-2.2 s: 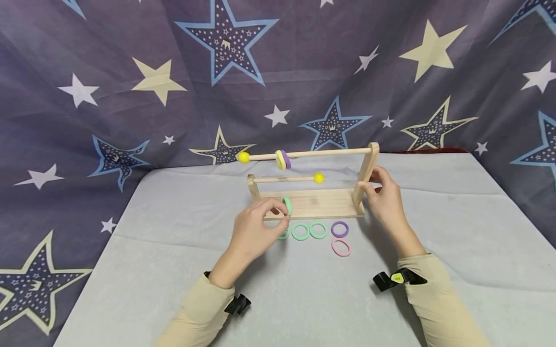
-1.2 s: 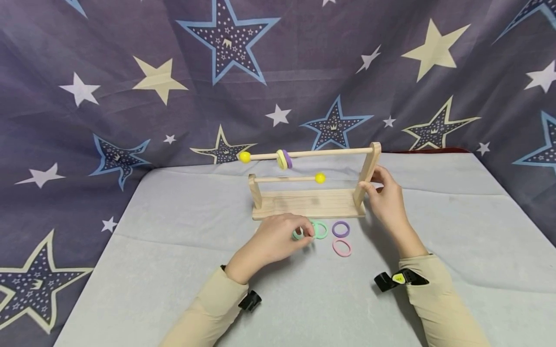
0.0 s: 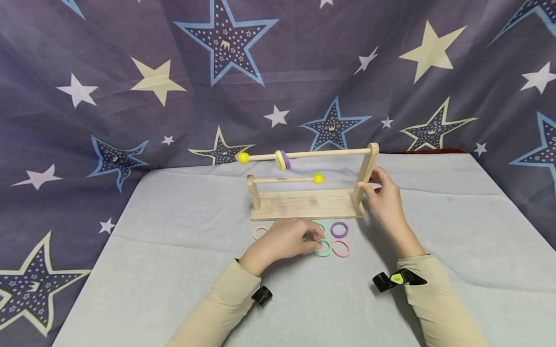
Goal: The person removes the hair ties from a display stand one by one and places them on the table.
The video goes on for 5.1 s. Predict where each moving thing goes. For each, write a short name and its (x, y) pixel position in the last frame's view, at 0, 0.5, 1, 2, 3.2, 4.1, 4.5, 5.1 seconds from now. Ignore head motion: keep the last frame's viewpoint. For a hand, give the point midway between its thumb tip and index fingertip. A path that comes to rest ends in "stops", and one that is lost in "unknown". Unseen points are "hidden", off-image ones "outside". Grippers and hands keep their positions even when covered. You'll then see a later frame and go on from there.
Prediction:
yellow hair tie: (280, 160) (280, 160) (280, 160) (281, 160) (268, 157) (253, 159) (248, 159) (243, 159)
left hand: (316, 243) (305, 211) (282, 181) (280, 167) (261, 164) (244, 166) (239, 166) (232, 166)

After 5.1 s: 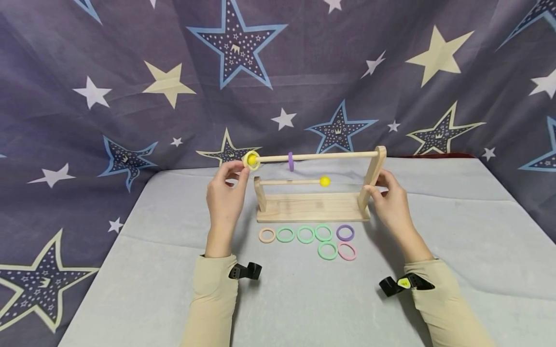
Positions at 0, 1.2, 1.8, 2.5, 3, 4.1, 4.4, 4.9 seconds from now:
yellow hair tie: (251, 160) (241, 163) (288, 183) (307, 206) (310, 231) (307, 247) stops
left hand: (240, 167) (239, 171) (281, 193) (298, 213) (301, 235) (300, 249) (302, 244) (300, 208)

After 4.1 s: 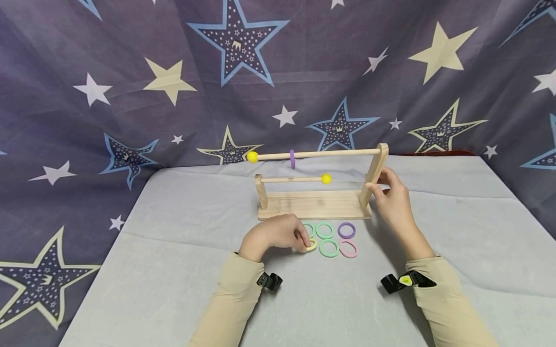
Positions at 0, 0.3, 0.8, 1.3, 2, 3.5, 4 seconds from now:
purple hair tie: (293, 159) (293, 159) (293, 159) (293, 159) (294, 159) (271, 155) (257, 156)
left hand: (301, 247) (304, 242) (301, 206) (294, 182) (289, 167) (263, 160) (249, 161)

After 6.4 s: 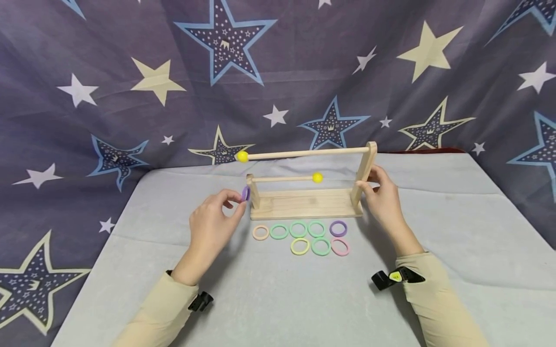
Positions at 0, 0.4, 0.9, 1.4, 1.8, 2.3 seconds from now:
purple hair tie: (246, 194) (263, 219) (272, 235) (277, 241) (280, 246) (279, 246)
left hand: (239, 202) (252, 224) (261, 238) (268, 243) (271, 247) (274, 250)

